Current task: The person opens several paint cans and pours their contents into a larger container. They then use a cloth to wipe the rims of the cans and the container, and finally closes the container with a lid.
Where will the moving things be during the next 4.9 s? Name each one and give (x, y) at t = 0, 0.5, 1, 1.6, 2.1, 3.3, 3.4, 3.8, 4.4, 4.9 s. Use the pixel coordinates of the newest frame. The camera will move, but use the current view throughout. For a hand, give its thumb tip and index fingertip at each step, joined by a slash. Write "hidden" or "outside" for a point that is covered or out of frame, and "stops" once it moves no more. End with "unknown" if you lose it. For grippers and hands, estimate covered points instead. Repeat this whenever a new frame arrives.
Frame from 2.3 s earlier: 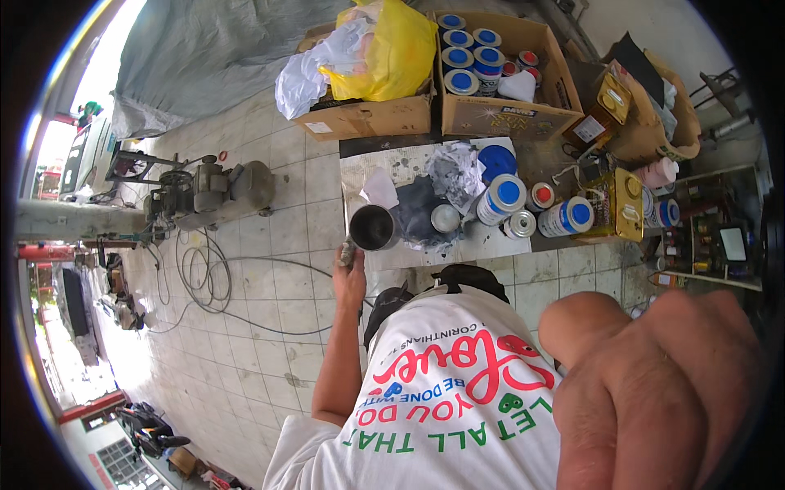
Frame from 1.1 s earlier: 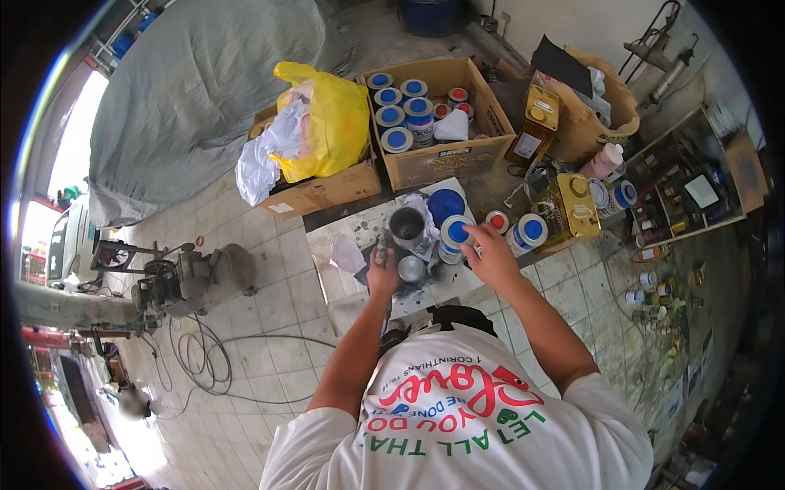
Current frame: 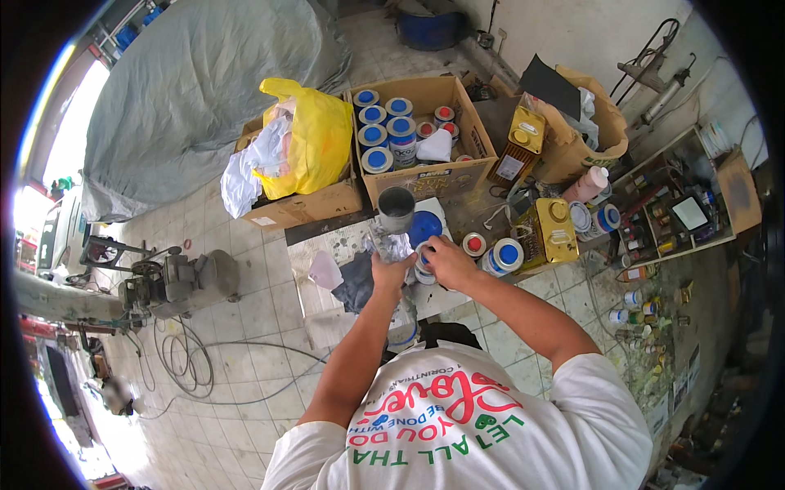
metal spray gun with cup: (390, 218) (409, 232) (402, 238) (367, 289) (301, 329) (350, 269) (348, 275) (341, 292) (344, 285) (346, 279)
white paper paint strainer: (324, 271) (324, 271) (324, 271) (324, 271) (324, 271) (372, 238) (355, 257) (360, 268) (358, 269) (302, 274)
small blue can cap: (427, 255) (426, 257) hidden hidden (372, 267) hidden hidden hidden hidden (380, 268)
left hand: (415, 256)/(387, 246) (418, 258)/(391, 248) (391, 258)/(385, 258) (354, 302)/(354, 301) (301, 343)/(306, 349) (338, 285)/(329, 280) (342, 286)/(333, 282) (350, 297)/(337, 263) (354, 293)/(353, 277) (335, 296)/(296, 281)
right hand: (429, 268)/(427, 257) (426, 269)/(428, 254) (428, 265)/(429, 254) (424, 257)/(419, 249) (367, 276)/(371, 267) (374, 268)/(375, 258) (366, 283)/(359, 270) (368, 296)/(360, 283) (436, 310)/(436, 302) (527, 259)/(571, 259)

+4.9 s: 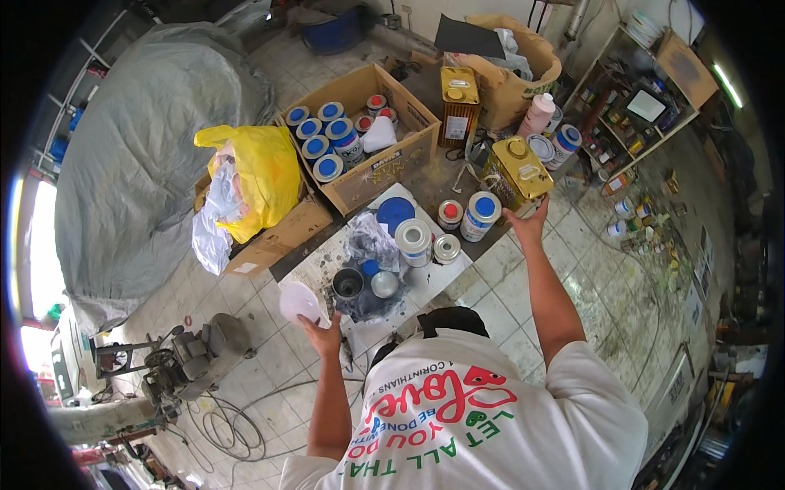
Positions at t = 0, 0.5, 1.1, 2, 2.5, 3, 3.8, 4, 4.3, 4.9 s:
metal spray gun with cup: (343, 292) (344, 290) (363, 286) (395, 311) (373, 317) (348, 300) (346, 310) (342, 301) (348, 294) (363, 286)
white paper paint strainer: (299, 303) (310, 305) (300, 286) (340, 305) (325, 327) (321, 329) (327, 343) (326, 339) (334, 325) (331, 328)
gold rectangular thinner tin: (516, 175) (541, 174) (451, 251) (396, 330) (501, 277) (558, 181) (513, 157) stops
left hand: (339, 312)/(297, 312) (341, 315)/(329, 316) (338, 309)/(328, 301) (375, 334)/(370, 326) (363, 339)/(355, 329) (355, 328)/(348, 327) (357, 333)/(355, 336) (356, 325)/(356, 329) (359, 315)/(360, 319) (353, 327)/(349, 327)
right hand: (506, 207)/(548, 190) (552, 179)/(582, 157) (521, 269)/(479, 179) (433, 335)/(364, 284) (549, 298)/(541, 219) (569, 191)/(594, 165) (508, 187)/(540, 169) (512, 218)/(538, 206) (426, 328)/(414, 309) (368, 337)/(363, 319)

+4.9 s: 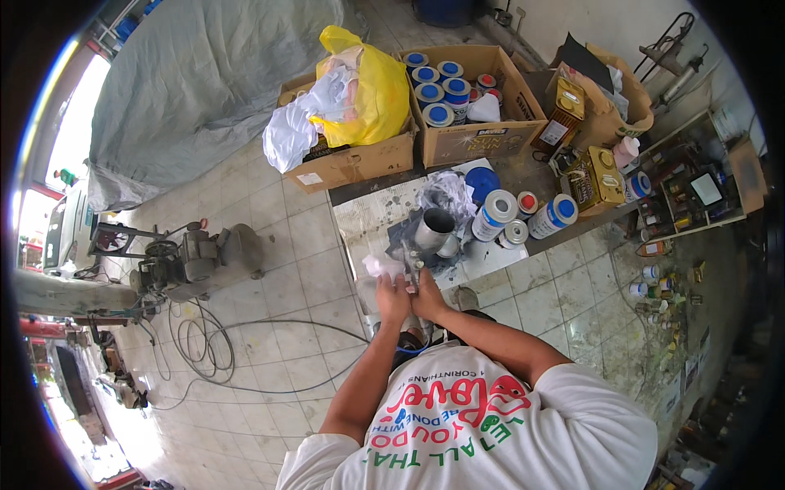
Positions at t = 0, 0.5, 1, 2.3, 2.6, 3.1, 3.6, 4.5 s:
metal spray gun with cup: (424, 239) (447, 246) (446, 244) (467, 250) (463, 244) (458, 235) (444, 227) (447, 240)
white paper paint strainer: (381, 267) (403, 306) (423, 339) (398, 341) (394, 340) (380, 336) (373, 334) (345, 309)
left hand: (402, 275)/(395, 274) (426, 324)/(423, 322) (430, 313)/(435, 310) (403, 312)/(407, 311) (398, 310)/(402, 310) (366, 313)/(376, 315) (382, 350)/(378, 342) (349, 313)/(337, 318)
right hand: (411, 291)/(412, 271) (424, 284)/(427, 273) (418, 270)/(426, 268) (467, 289)/(480, 261) (472, 281)/(479, 249) (449, 279)/(454, 249) (429, 262)/(437, 242) (433, 272)/(437, 252)

